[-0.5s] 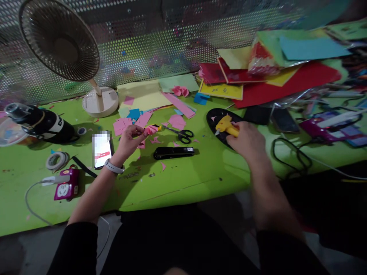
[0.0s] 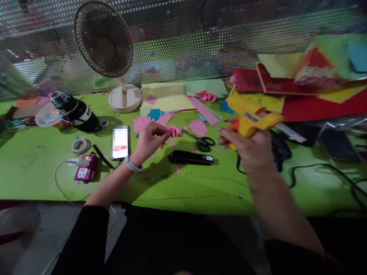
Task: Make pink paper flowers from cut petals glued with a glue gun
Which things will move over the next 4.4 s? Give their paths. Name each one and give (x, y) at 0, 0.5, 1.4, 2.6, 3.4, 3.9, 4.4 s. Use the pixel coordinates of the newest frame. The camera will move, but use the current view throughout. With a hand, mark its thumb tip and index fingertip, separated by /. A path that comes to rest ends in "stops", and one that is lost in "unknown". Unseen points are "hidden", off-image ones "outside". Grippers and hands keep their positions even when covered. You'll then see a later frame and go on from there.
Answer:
yellow glue gun: (250, 115) (212, 118) (208, 125) hidden (192, 143) stops
pink paper flower: (174, 132) (178, 133) (177, 143) (171, 128) (166, 130) stops
right hand: (218, 132)/(226, 125) (190, 133)/(195, 125) (187, 138)/(191, 136) unknown

